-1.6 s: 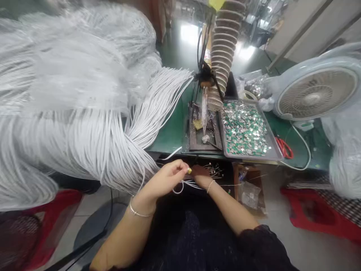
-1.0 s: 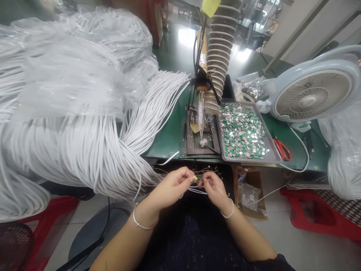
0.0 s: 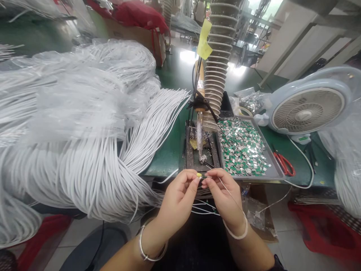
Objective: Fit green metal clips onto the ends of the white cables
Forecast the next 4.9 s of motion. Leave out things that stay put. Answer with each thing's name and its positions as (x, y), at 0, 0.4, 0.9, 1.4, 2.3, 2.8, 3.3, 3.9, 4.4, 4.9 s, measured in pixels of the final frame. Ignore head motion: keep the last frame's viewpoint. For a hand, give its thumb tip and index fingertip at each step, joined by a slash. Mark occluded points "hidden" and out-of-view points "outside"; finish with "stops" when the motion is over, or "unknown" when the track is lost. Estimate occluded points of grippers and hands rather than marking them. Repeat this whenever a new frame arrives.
white cable: (198, 181) (200, 183) (202, 185) (202, 185) (197, 180) (196, 173) (197, 171) (196, 166) stops
small green metal clip: (204, 178) (202, 182) (205, 184) (206, 182) (202, 177) (201, 170) (202, 168) (202, 162) stops
thin solder wire: (225, 187) (223, 190) (224, 188) (226, 194) (225, 192) (224, 196) (224, 195) (223, 191) stops
left hand: (199, 179)/(201, 184) (200, 180)/(202, 185) (203, 184)/(205, 190) (202, 185)/(203, 189) (199, 179)/(199, 185) (198, 172)/(197, 178) (198, 171)/(196, 177) (197, 165)/(195, 172) (198, 162)/(196, 168) (198, 162)/(196, 167)
right hand: (206, 179)/(206, 175) (205, 180)/(202, 182) (205, 181)/(204, 185) (208, 181)/(207, 188) (208, 180)/(205, 178) (214, 184)/(208, 177) (212, 181)/(205, 175) (211, 177)/(203, 171) (210, 173)/(202, 169) (210, 175)/(202, 168)

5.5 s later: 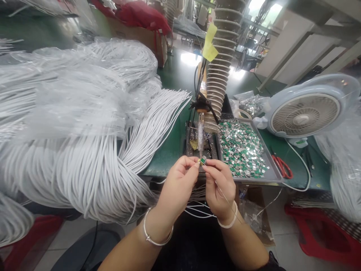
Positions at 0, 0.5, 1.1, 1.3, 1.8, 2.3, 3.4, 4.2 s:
white cable: (197, 165) (197, 163) (197, 171) (192, 180) (190, 182) (189, 177) (189, 168) (189, 175)
small green metal clip: (203, 161) (204, 159) (204, 168) (204, 174) (202, 171) (201, 164) (199, 156) (201, 162)
left hand: (199, 164)/(197, 169) (199, 162)/(196, 168) (200, 169)/(197, 176) (202, 176)/(202, 178) (200, 176)/(200, 181) (201, 170)/(199, 174) (198, 162)/(197, 165) (199, 169)/(200, 171)

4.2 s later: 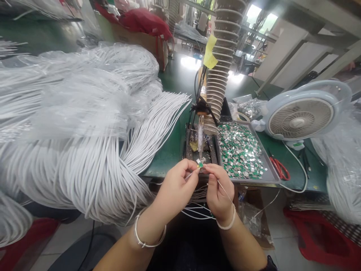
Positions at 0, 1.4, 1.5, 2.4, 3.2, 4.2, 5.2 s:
white cable: (189, 176) (196, 165) (196, 165) (197, 166) (184, 180) hidden hidden
small green metal clip: (200, 163) (202, 162) (202, 162) (203, 163) (189, 179) hidden hidden
bundle of white cables: hidden hidden hidden hidden hidden (148, 142) (147, 157)
thin solder wire: (223, 189) (222, 186) (222, 186) (223, 187) (240, 229) (227, 220) (228, 226)
left hand: (199, 169)/(200, 172) (197, 164)/(199, 168) (197, 163)/(199, 168) (198, 164)/(200, 169) (186, 181)/(189, 181) (157, 162)/(160, 159) (177, 141)/(173, 142)
right hand: (212, 176)/(203, 170) (211, 172)/(203, 170) (210, 172)/(203, 169) (211, 173)/(203, 171) (225, 219)/(215, 210) (214, 212)/(207, 209) (214, 216)/(208, 216)

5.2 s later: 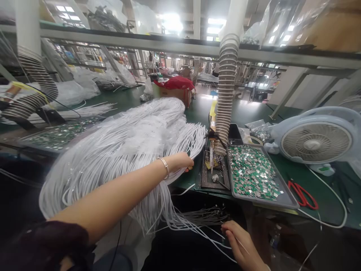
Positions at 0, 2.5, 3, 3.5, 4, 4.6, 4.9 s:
bundle of white cables: (174, 172) (192, 209) (186, 208) (179, 206) (195, 190) (198, 192) (199, 192)
small green metal clip: hidden hidden hidden hidden (244, 178) (234, 193) (230, 195)
thin solder wire: (243, 246) (258, 211) (248, 197) (252, 193) (259, 199) (247, 202) (243, 205)
left hand: (196, 160)/(193, 161) (205, 208)/(202, 211) unknown
right hand: (228, 233)/(222, 232) (250, 199)/(239, 195) (239, 180)/(237, 181) (242, 180)/(237, 182) (246, 180)/(241, 178) (238, 196)/(234, 192) (235, 198)/(231, 196)

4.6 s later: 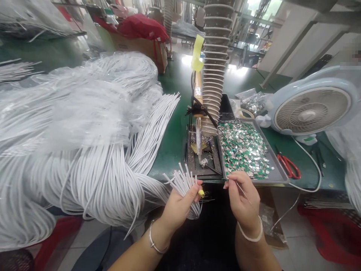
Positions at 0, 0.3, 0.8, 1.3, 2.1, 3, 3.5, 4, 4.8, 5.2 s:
bundle of white cables: (184, 183) (185, 183) (180, 188) (180, 186) (182, 190) (180, 189) (183, 189) (183, 190) (190, 194) (191, 195)
small green metal clip: (226, 180) (222, 182) (217, 185) (215, 183) (212, 188) (210, 192) (210, 193) (207, 195) stops
thin solder wire: (241, 189) (236, 193) (235, 195) (234, 197) (228, 196) (229, 199) (229, 200) (228, 204) stops
left hand: (197, 184)/(200, 183) (199, 184)/(201, 186) (196, 189)/(201, 189) (195, 188)/(201, 191) (201, 197)/(196, 195) (196, 190)/(198, 190) (201, 191)/(200, 193) (200, 192)/(199, 198) (202, 193)/(203, 197) (204, 195)/(204, 198)
right hand: (230, 182)/(227, 180) (227, 185)/(223, 184) (222, 183)/(219, 186) (220, 182)/(217, 184) (217, 186)/(213, 188) (215, 190)/(211, 193) (216, 190)/(211, 194) (213, 192)/(207, 195) (209, 191)/(206, 197) (211, 193)/(210, 200)

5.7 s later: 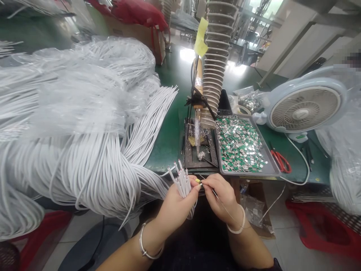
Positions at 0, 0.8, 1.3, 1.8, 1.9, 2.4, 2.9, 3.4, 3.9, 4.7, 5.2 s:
bundle of white cables: (182, 182) (181, 183) (184, 184) (186, 186) (186, 186) (188, 189) (190, 190) (191, 190) (181, 181) (181, 185) (181, 185)
small green metal clip: (203, 187) (205, 186) (203, 190) (204, 192) (204, 192) (206, 194) (207, 193) (207, 190) (204, 187) (201, 189) (201, 190)
thin solder wire: (221, 202) (224, 195) (223, 199) (223, 199) (223, 199) (222, 195) (227, 195) (225, 201) (221, 195) (219, 198) (218, 198)
left hand: (200, 186)/(199, 189) (199, 183)/(197, 193) (200, 186)/(200, 189) (202, 187)/(201, 191) (202, 188)/(201, 192) (203, 189)/(204, 193) (204, 190)/(206, 197) (204, 190)/(205, 192) (200, 182)/(198, 188) stops
right hand: (206, 187)/(199, 186) (210, 182)/(207, 186) (205, 186)/(203, 190) (205, 186)/(204, 192) (205, 186)/(205, 193) (207, 185)/(208, 191) (207, 184)/(208, 191) (206, 189)/(208, 194) (209, 183)/(206, 187) (205, 187)/(202, 189) (205, 188)/(202, 190)

